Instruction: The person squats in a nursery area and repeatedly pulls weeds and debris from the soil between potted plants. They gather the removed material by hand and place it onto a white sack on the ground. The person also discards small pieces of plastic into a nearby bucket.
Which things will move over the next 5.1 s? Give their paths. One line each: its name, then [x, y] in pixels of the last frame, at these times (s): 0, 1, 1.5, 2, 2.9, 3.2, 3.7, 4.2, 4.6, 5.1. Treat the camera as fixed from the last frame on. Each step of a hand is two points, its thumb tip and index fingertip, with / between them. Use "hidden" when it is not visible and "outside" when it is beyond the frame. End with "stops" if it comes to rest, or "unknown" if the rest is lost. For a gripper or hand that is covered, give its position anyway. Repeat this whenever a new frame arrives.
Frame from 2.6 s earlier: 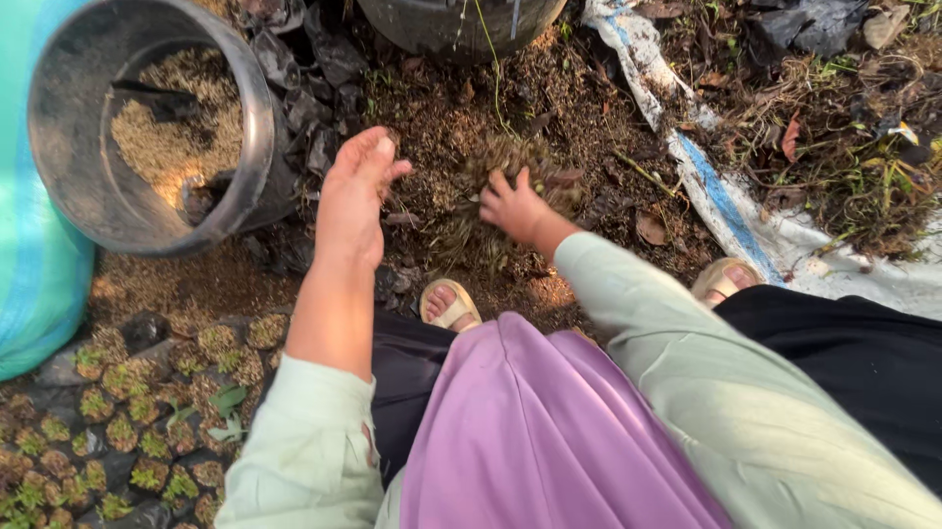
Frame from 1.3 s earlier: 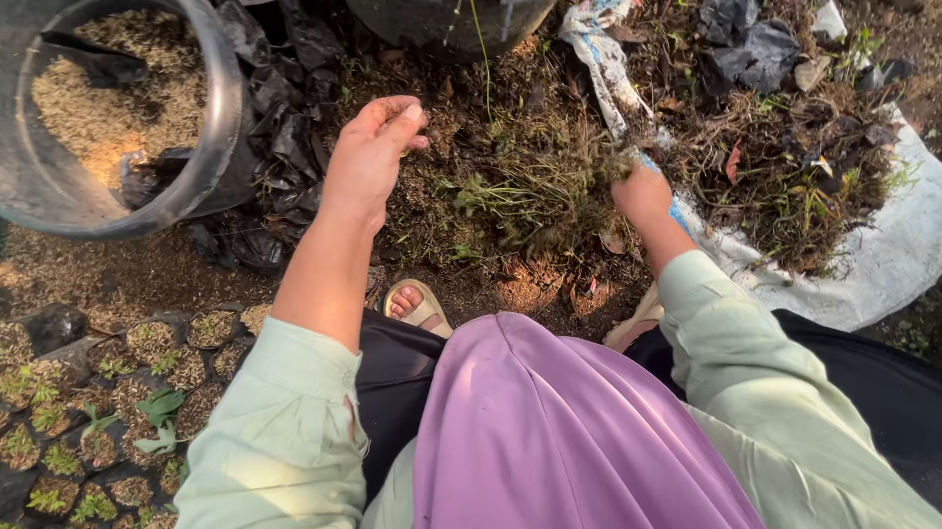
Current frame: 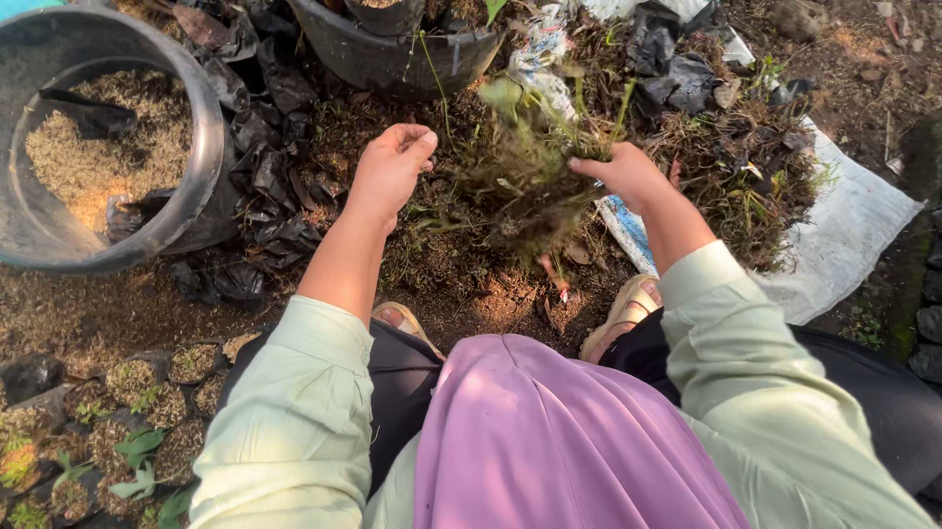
bunch of weeds with a pale leaf: [530, 176] [522, 164] [824, 100] [750, 183] stops
bunch of weeds and roots: hidden hidden hidden hidden [496, 182] [480, 170] [519, 113] [501, 71] [492, 184] [518, 194]
left hand: [434, 137]/[433, 137] [404, 146]/[405, 139] [407, 143]/[407, 137] [403, 132]/[415, 134] [406, 147]/[415, 148] [422, 144]/[427, 145] [492, 116]/[476, 112] [478, 88]/[466, 89] [414, 116]/[412, 116] [428, 123]/[429, 123]
right hand: [573, 164]/[596, 152] [541, 165]/[547, 127] [893, 100]/[927, 87] [587, 199]/[609, 168] [462, 213]/[480, 164] [499, 201]/[506, 170] [545, 129]/[559, 76] [511, 116]/[531, 83] [465, 162]/[498, 108] [522, 174]/[521, 143]

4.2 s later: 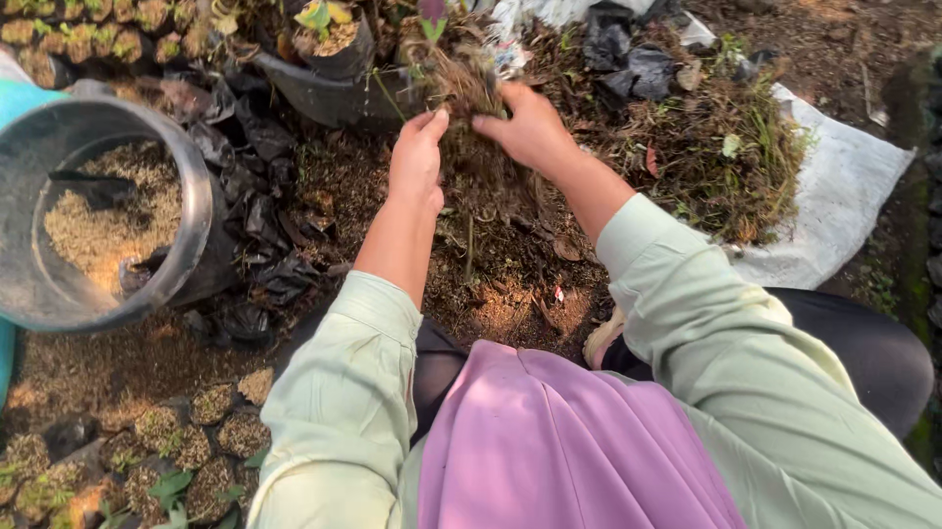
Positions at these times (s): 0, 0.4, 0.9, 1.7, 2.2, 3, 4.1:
bunch of weeds and roots: [464, 91] [479, 197] [504, 203] [494, 196] [503, 189] [617, 102] [731, 151]
left hand: [440, 111]/[433, 113] [385, 146]/[385, 147] [399, 151]/[402, 150] [403, 142]/[408, 143] [407, 145]/[411, 149] [434, 131]/[436, 134] [435, 163]/[429, 160]
right hand: [477, 131]/[493, 97] [447, 180]/[472, 125] [502, 184]/[498, 155] [544, 187]/[547, 172] [514, 197]/[529, 163] [637, 118]/[643, 74] [509, 149]/[506, 136]

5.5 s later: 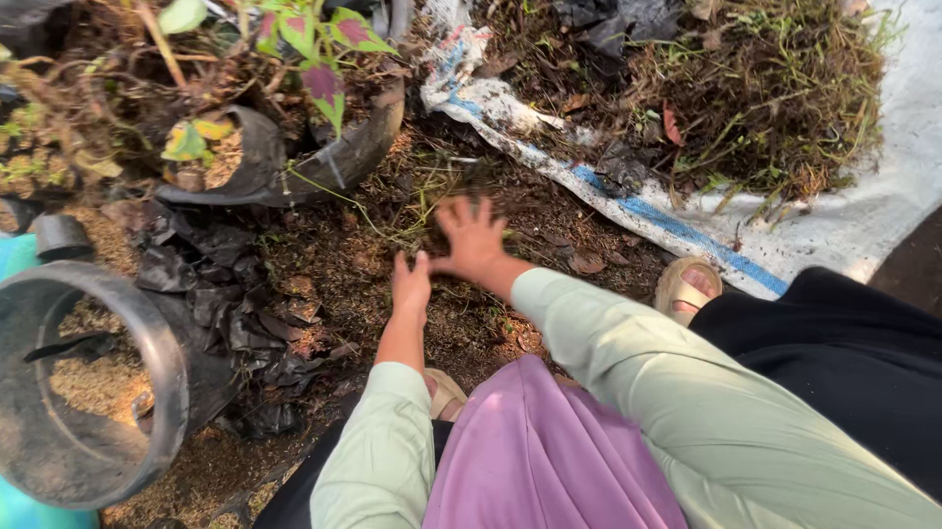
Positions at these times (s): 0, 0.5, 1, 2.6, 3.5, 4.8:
bunch of green weeds: [449, 235] [493, 252] [468, 165] [468, 211] [820, 20] [720, 118]
left hand: [424, 248]/[396, 247] [482, 238]/[468, 237] [421, 202]/[420, 188] [379, 192]/[387, 181] [359, 214]/[373, 201] [349, 238]/[362, 226]
right hand: [433, 262]/[445, 206] [519, 262]/[497, 227] [499, 181]/[504, 131] [488, 216]/[473, 180] outside [505, 184]/[498, 153]

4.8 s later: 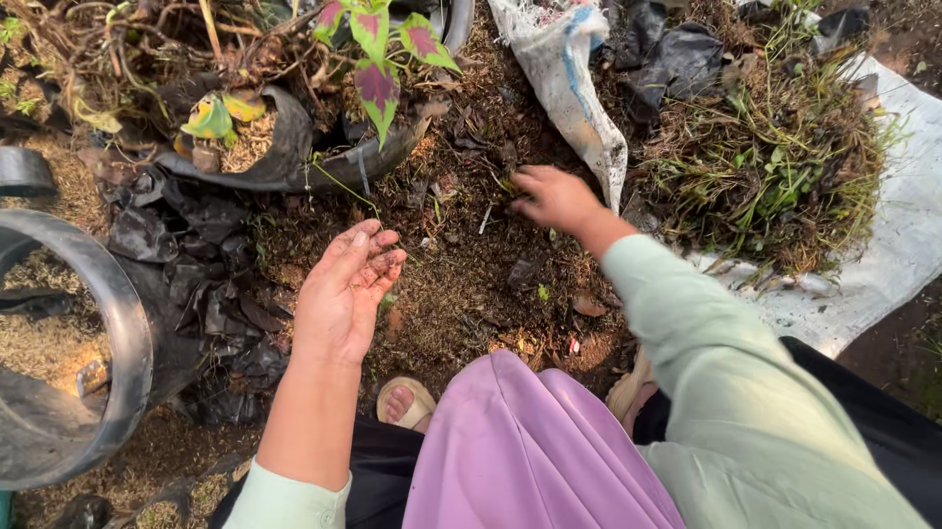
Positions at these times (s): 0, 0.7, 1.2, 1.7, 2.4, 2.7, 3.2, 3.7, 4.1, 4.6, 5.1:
handful of dark dead leaves: hidden [474, 188] [463, 233] [484, 210] [525, 166] [749, 80] [737, 131] stops
handful of twigs and debris: hidden hidden hidden hidden hidden hidden hidden [512, 225] [500, 189] [467, 239] hidden
left hand: [359, 238]/[373, 226] [355, 244]/[368, 231] [364, 230]/[378, 217] [331, 243]/[351, 228] [338, 246]/[358, 231] [346, 251]/[364, 237] [368, 256]/[384, 244] [365, 256]/[380, 245] [358, 260]/[374, 249] [352, 254]/[370, 240] [340, 254]/[357, 240]
right hand: [515, 203]/[513, 170] [495, 195]/[488, 156] [471, 262]/[460, 230] [538, 311]/[492, 295] [526, 189]/[540, 152] [725, 100]/[747, 69] [591, 239]/[613, 256] [518, 245]/[523, 213] [490, 199]/[520, 178] [478, 265]/[472, 229] [560, 298]/[590, 283]

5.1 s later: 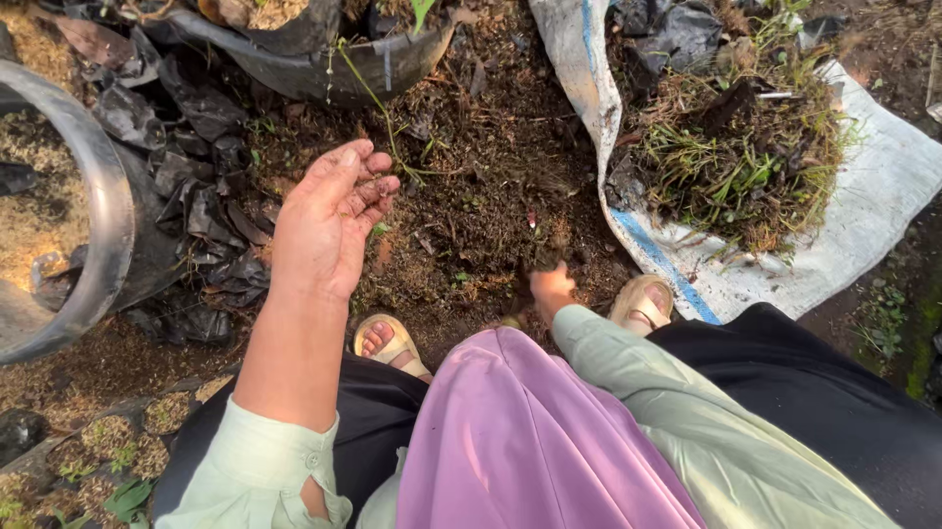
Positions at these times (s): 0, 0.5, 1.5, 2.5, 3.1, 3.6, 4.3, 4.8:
handful of twigs and debris: hidden hidden [517, 144] [480, 118] [604, 91] [520, 147] [892, 41] [760, 191]
left hand: [350, 155]/[367, 146] [345, 167]/[362, 161] [347, 147]/[363, 139] [360, 165]/[373, 158] [364, 156]/[377, 146] [365, 157]/[377, 149] [386, 127]/[401, 124] [362, 135]/[377, 130]
right hand: [539, 266]/[568, 255] [475, 142]/[514, 121] [533, 163]/[551, 116] [470, 158]/[470, 126] [623, 95]/[612, 81] [516, 164]/[513, 150] [918, 9]/outside [557, 181]/[575, 178]

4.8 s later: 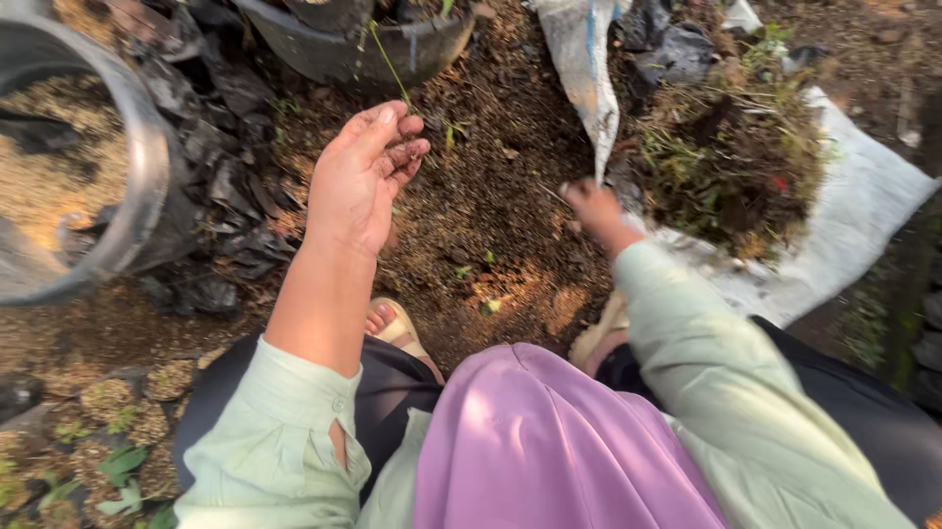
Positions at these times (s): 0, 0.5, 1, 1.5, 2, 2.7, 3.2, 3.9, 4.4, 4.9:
small dark soil and root clump: hidden hidden hidden [503, 150] [496, 158] [456, 162] [451, 165] [730, 79] hidden hidden
left hand: [385, 112]/[399, 110] [324, 132]/[341, 126] [320, 138]/[336, 132] [327, 135]/[342, 131] [335, 139]/[346, 135] [463, 172]/[455, 148] [457, 168]/[454, 159] [387, 135]/[390, 127] [278, 108]/[290, 101] [275, 122]/[287, 117]
right hand: [559, 187]/[575, 186] [477, 185]/[492, 164] [505, 199]/[519, 161] [523, 166]/[514, 139] [497, 174]/[501, 144] [462, 181]/[454, 170] [460, 180]/[461, 161] [671, 102]/[683, 97] [452, 234]/[436, 203] [427, 147]/[441, 118]

